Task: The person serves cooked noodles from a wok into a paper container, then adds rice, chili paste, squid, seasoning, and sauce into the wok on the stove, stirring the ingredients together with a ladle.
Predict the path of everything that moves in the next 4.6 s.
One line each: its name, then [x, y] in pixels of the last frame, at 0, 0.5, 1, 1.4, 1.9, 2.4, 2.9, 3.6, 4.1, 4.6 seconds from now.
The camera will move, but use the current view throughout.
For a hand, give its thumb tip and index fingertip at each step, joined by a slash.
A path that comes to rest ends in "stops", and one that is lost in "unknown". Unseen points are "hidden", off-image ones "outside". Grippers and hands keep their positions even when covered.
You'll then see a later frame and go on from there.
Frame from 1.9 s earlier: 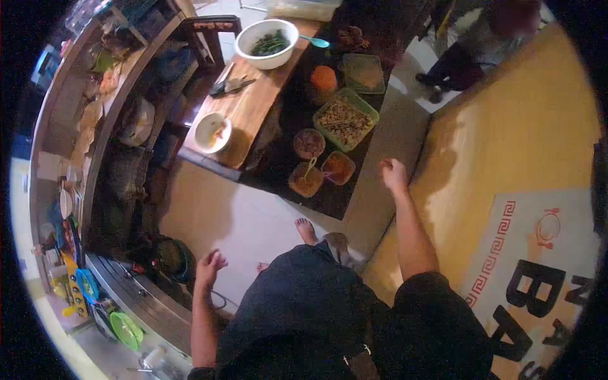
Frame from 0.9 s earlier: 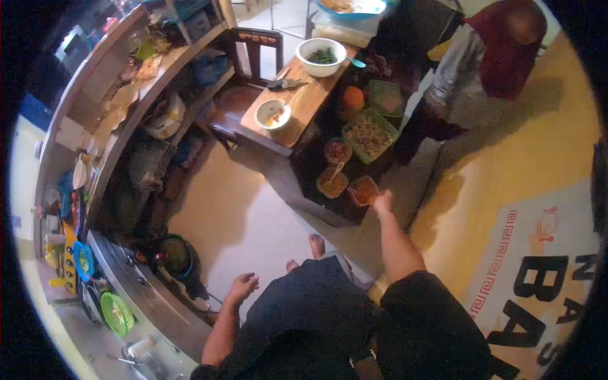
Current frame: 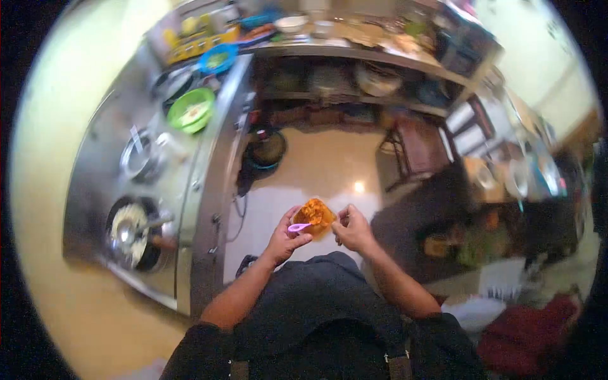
small tub of orange chili paste: [313, 217] [173, 237] [130, 207] [120, 209] [117, 217] [113, 220] [116, 225] [125, 266] [125, 256] [127, 243]
small purple plastic spoon: [299, 227] [206, 210] [135, 191] [130, 203] [130, 205] [124, 207] [125, 204] [121, 200] [126, 202] [122, 192]
left hand: [309, 237]/[299, 207] [172, 242]/[164, 226] [136, 213]/[125, 217] [127, 211]/[118, 224] [125, 217]/[116, 231] [122, 219]/[111, 235] [123, 225]/[116, 239] [131, 265]/[133, 274] [131, 256]/[132, 265] [132, 244]/[130, 250]
right hand: [333, 221]/[339, 215] [155, 236]/[149, 235] [125, 185]/[126, 182] [126, 195]/[122, 193] [124, 199]/[126, 200] [115, 202]/[118, 202] [116, 193]/[119, 194] [112, 193]/[115, 192] [117, 198]/[120, 196] [114, 179]/[117, 181]

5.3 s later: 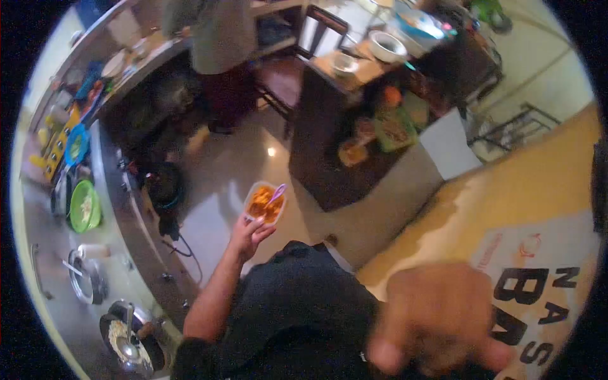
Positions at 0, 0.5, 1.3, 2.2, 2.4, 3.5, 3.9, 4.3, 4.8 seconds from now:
small tub of orange chili paste: [265, 203] [369, 173] hidden hidden hidden hidden hidden hidden hidden
small purple plastic spoon: [275, 196] [370, 165] hidden hidden hidden hidden hidden hidden hidden
left hand: [261, 219]/[258, 206] [368, 180]/[363, 178] [455, 135]/[448, 138] [483, 82]/[478, 82] [482, 79]/[477, 79] [482, 57]/[479, 57] [482, 56]/[479, 57] [482, 56]/[480, 56] [483, 49]/[482, 49]
right hand: [473, 351]/[421, 354] [571, 198]/[563, 210] [544, 123]/[534, 118] [499, 91]/[499, 93] [493, 65]/[494, 66] [488, 53]/[488, 53] [481, 55]/[481, 55] [484, 53]/[482, 50] [485, 48]/[484, 47]

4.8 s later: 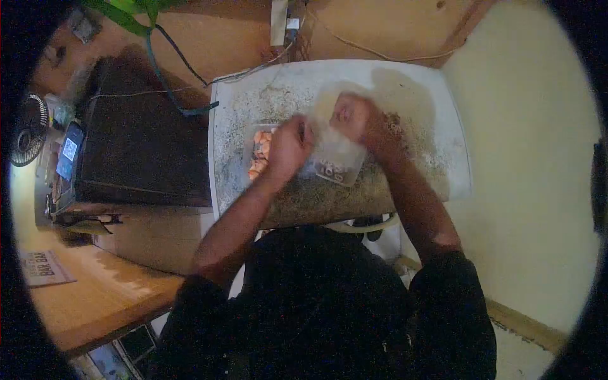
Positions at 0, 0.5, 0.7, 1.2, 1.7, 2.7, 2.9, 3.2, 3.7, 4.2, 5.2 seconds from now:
clear container with pale yellow contents: [334, 116] [297, 110] [293, 104] [312, 99] [323, 107] hidden hidden hidden hidden hidden hidden
clear container of squid rings: [339, 161] [339, 161] [339, 161] [350, 168] [356, 161] [95, 285] [91, 295] [84, 276] [67, 273] [55, 256] [41, 223]
left hand: [308, 126]/[303, 124] [270, 118]/[265, 115] [267, 117]/[261, 113] [286, 113]/[279, 108] [323, 167]/[317, 141] [137, 286]/[128, 267] [124, 294]/[119, 283] [109, 279]/[109, 278] [88, 275]/[91, 279] [68, 260]/[71, 261] [47, 226]/[49, 228]
right hand: [338, 120]/[342, 114] [389, 161]/[383, 161] [369, 175]/[366, 176] [362, 189]/[369, 192] [368, 191]/[376, 194] [121, 270]/[119, 264] [109, 280]/[110, 277] [90, 270]/[93, 269] [58, 257]/[59, 259] [64, 212]/[65, 213] [44, 203]/[44, 203]

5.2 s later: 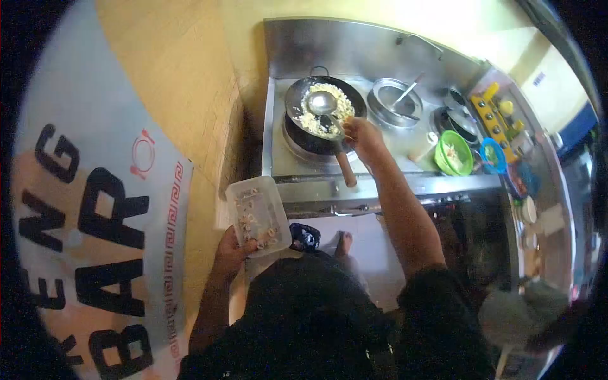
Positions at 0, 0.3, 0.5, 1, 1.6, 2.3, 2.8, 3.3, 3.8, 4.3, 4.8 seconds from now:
clear container of squid rings: [258, 217] [290, 190] [313, 173] [327, 154] [317, 157] [309, 164] [314, 165] [326, 162] [343, 156] [342, 152] [341, 150]
left hand: [255, 241]/[250, 225] [301, 207]/[285, 202] [324, 190]/[305, 184] [334, 171]/[318, 166] [328, 173]/[312, 166] [323, 181]/[304, 175] [325, 184]/[305, 175] [333, 183]/[315, 174] [349, 181]/[331, 164] [348, 177]/[329, 161] [348, 172]/[333, 158]
right hand: [349, 124]/[347, 125] [350, 103]/[346, 104] [363, 110]/[362, 108] [376, 109]/[373, 108] [349, 110]/[348, 109] [331, 96]/[334, 102] [326, 100]/[325, 97] [346, 115]/[342, 109] [339, 155]/[331, 148] [338, 154]/[329, 147] [341, 141]/[334, 143]

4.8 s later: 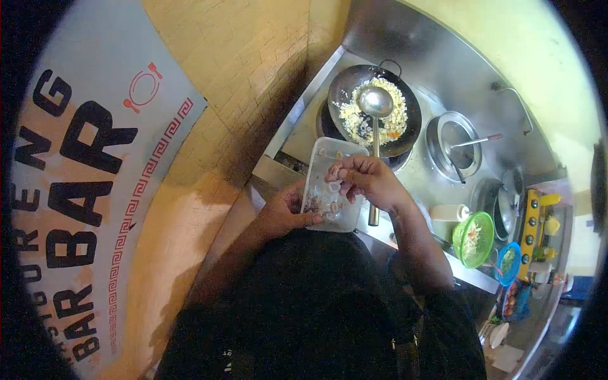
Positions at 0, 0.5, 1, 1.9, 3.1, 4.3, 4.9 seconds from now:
clear container of squid rings: [334, 184] [325, 184] [319, 182] [314, 176] [313, 180] [308, 197] [238, 267]
left hand: [321, 218]/[323, 186] [314, 219]/[314, 187] [307, 222]/[305, 186] [298, 218]/[299, 178] [298, 221]/[298, 183] [304, 229]/[299, 200] [245, 288]/[239, 277]
right hand: [340, 175]/[333, 172] [379, 123]/[375, 122] [325, 184]/[322, 174] [363, 133]/[361, 123] [318, 209]/[312, 204] [322, 180]/[325, 176] [296, 183]/[293, 167]

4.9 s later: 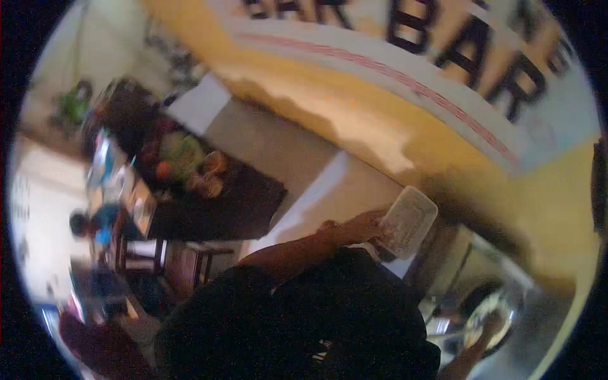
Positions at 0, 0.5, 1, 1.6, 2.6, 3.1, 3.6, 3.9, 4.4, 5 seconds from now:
long steel ladle: hidden hidden hidden [475, 338] outside [477, 347] [484, 347] [468, 344] [468, 332] [468, 332]
clear container of squid rings: [407, 222] [215, 146] hidden hidden hidden hidden hidden hidden hidden hidden
left hand: [387, 230]/[389, 219] [206, 156]/[213, 159] [183, 148]/[184, 152] [332, 224]/[327, 223] [441, 339]/[440, 335] [444, 326]/[443, 323] [446, 323]/[442, 321] [446, 322]/[442, 322] [444, 321]/[437, 326] [399, 300]/[396, 295]
right hand: [481, 281]/[490, 276] [427, 187]/[439, 181] [451, 238]/[463, 238] [437, 342]/[437, 340] outside [438, 368]/[446, 368] [445, 370]/[456, 370] [423, 368]/[439, 368] outside outside

